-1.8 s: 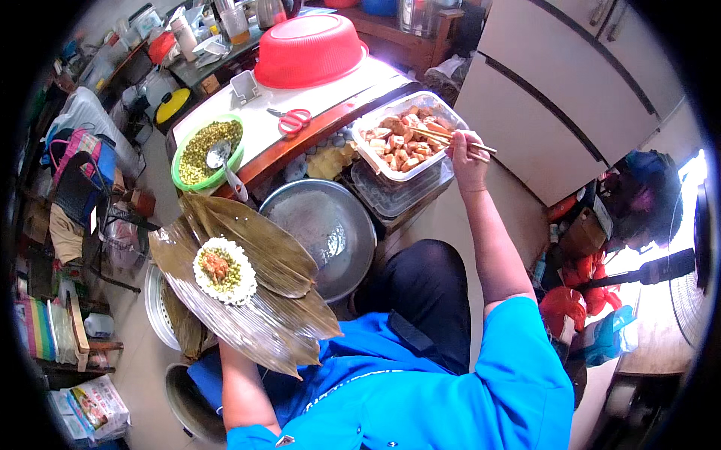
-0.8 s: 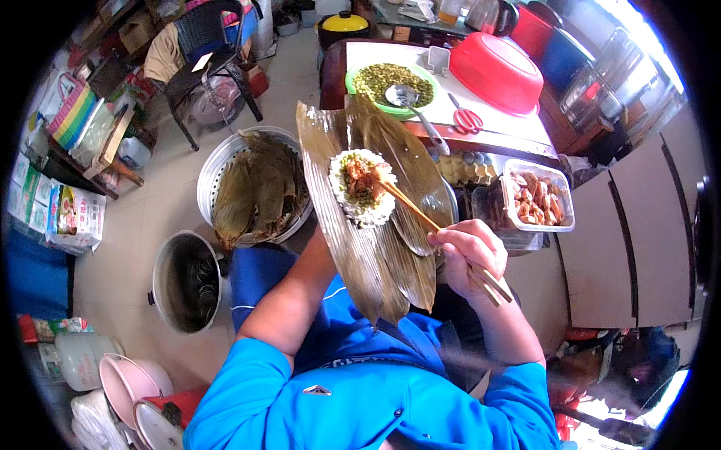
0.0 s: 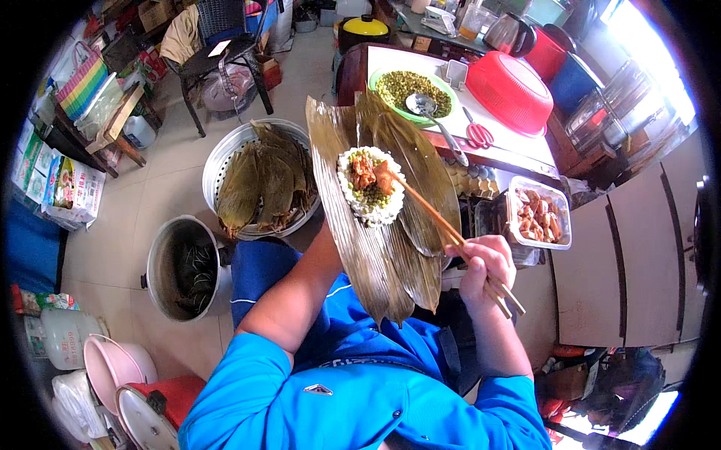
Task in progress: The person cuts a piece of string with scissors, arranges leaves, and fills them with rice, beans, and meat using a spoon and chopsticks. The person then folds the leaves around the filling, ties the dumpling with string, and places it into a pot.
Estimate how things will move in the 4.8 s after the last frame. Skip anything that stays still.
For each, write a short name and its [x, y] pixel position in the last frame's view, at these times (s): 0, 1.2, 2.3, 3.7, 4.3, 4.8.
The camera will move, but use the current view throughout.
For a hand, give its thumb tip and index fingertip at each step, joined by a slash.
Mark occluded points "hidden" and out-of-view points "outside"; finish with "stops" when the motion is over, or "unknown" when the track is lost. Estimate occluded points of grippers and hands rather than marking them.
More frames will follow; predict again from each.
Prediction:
bamboo leaf wrapper with rice filling: [381, 205] [352, 203] [367, 198] [373, 202] stops
pair of wooden chopsticks: [454, 237] [546, 222] [536, 224] stops
long metal spoon with blue handle: [439, 125] [439, 125] [438, 119] [412, 208] [445, 136] [466, 123]
piece of marinated meat: [384, 179] [354, 181] [372, 179] hidden hidden hidden
left hand: [353, 172]/[375, 170] [328, 170]/[351, 171] [344, 162]/[367, 163] [337, 162]/[370, 160] [344, 162]/[370, 163] [345, 162]/[369, 162]
right hand: [470, 252]/[467, 246] [533, 237]/[532, 228] [438, 126]/[432, 120] [430, 251]/[418, 231] [450, 148]/[446, 143] [502, 135]/[486, 132]

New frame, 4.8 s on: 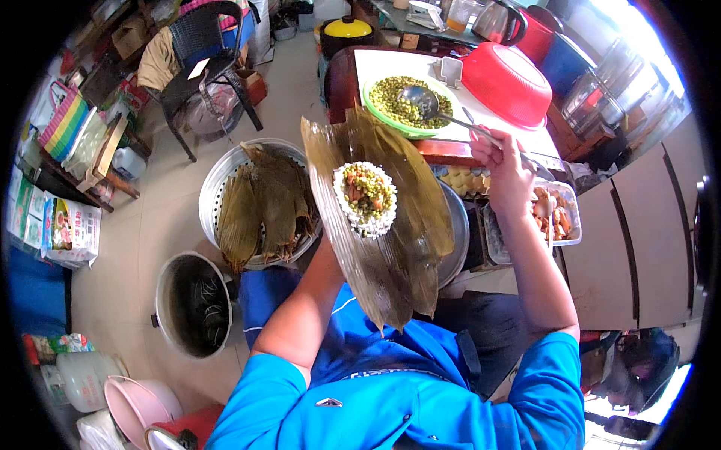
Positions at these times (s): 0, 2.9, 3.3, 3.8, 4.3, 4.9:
bamboo leaf wrapper with rice filling: [375, 216] [353, 246] [361, 243] [355, 245] [355, 246] [342, 241]
long metal spoon with blue handle: [467, 126] [479, 199] [432, 227] [448, 207] [450, 197] [442, 210]
left hand: [342, 179]/[367, 176] [320, 210]/[344, 207] [319, 203]/[354, 197] [327, 216]/[348, 213] [328, 214]/[346, 210] [307, 215]/[326, 211]
right hand: [507, 135]/[489, 133] [529, 196]/[509, 196] [448, 236]/[435, 236] [492, 230]/[474, 223] [507, 215]/[488, 209] [415, 255]/[415, 251]

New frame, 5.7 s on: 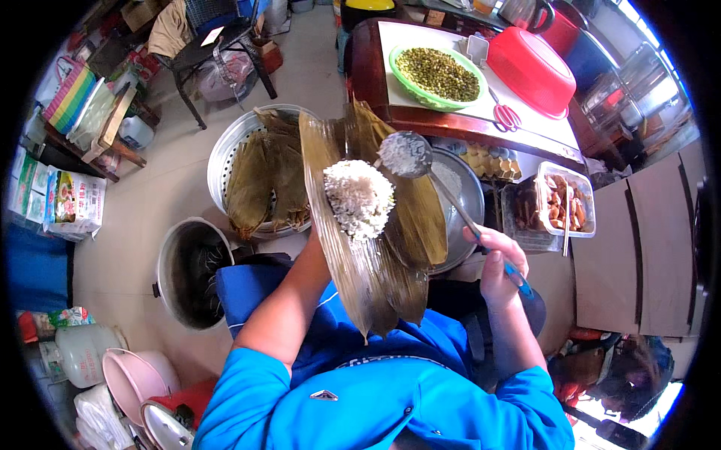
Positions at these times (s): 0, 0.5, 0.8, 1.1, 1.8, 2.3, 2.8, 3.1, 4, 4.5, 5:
bamboo leaf wrapper with rice filling: [370, 217] [376, 216] [365, 214] [356, 212] [386, 228] [382, 230] [378, 226] [376, 220] [383, 225] [386, 226] [379, 228]
long metal spoon with blue handle: [453, 205] [454, 196] [470, 191] hidden hidden hidden hidden hidden hidden hidden hidden
left hand: [329, 183]/[353, 180] [336, 178]/[362, 177] [326, 182]/[349, 179] [324, 182]/[349, 180] [325, 168]/[372, 161] [321, 171]/[376, 168] [322, 172]/[372, 173] [326, 171]/[361, 171] [323, 170]/[375, 165] [328, 169]/[370, 163] [326, 174]/[374, 172]
right hand: [496, 249]/[483, 238] [502, 240]/[488, 230] [491, 208]/[483, 204] [422, 240]/[410, 244] [346, 179]/[348, 175] [379, 208]/[358, 185] [419, 161]/[414, 150] [452, 157]/[448, 149] [361, 169]/[354, 159] [346, 180]/[346, 161] [402, 162]/[392, 138]

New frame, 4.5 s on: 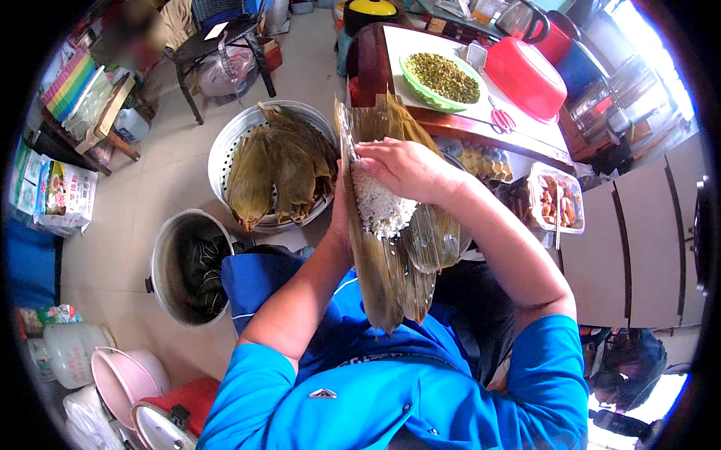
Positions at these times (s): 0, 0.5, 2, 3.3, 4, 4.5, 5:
bamboo leaf wrapper with rice filling: [394, 216] [388, 218] [342, 284] [351, 291] [342, 315] [347, 310] [342, 289]
left hand: [341, 160]/[381, 156] [338, 164]/[384, 165] [343, 224]/[381, 265] [369, 258]/[388, 283] [371, 267]/[390, 291] [370, 259]/[396, 279] [347, 245]/[375, 278]
right hand: [362, 169]/[359, 152] [414, 154]/[405, 132] [384, 255]/[364, 232] [403, 261]/[398, 252] [396, 268]/[373, 249] [385, 258]/[370, 243] [372, 240]/[371, 218]

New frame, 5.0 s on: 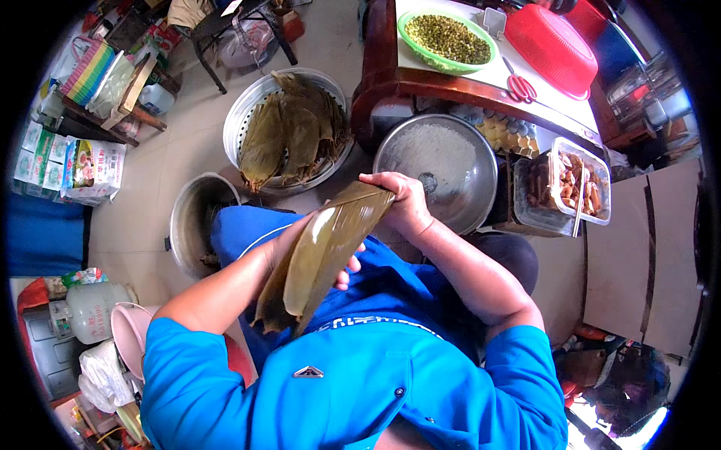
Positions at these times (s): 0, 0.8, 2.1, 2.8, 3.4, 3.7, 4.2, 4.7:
bamboo leaf wrapper with rice filling: [327, 250] [331, 245] [322, 159] [322, 121] [341, 116] [320, 128] [308, 151] [310, 158]
left hand: [333, 207]/[362, 243] [332, 194]/[365, 239] [415, 220]/[396, 162] [383, 204]/[359, 164] [385, 196]/[365, 161] [372, 190]/[359, 169] [362, 199]/[374, 173] [363, 211]/[369, 173]
right hand: [363, 203]/[362, 180] [391, 219]/[367, 180] [415, 166]/[406, 168] [341, 192]/[340, 186] [351, 168]/[345, 159] [405, 124]/[403, 113] [361, 275]/[343, 193] [342, 255]/[333, 197]

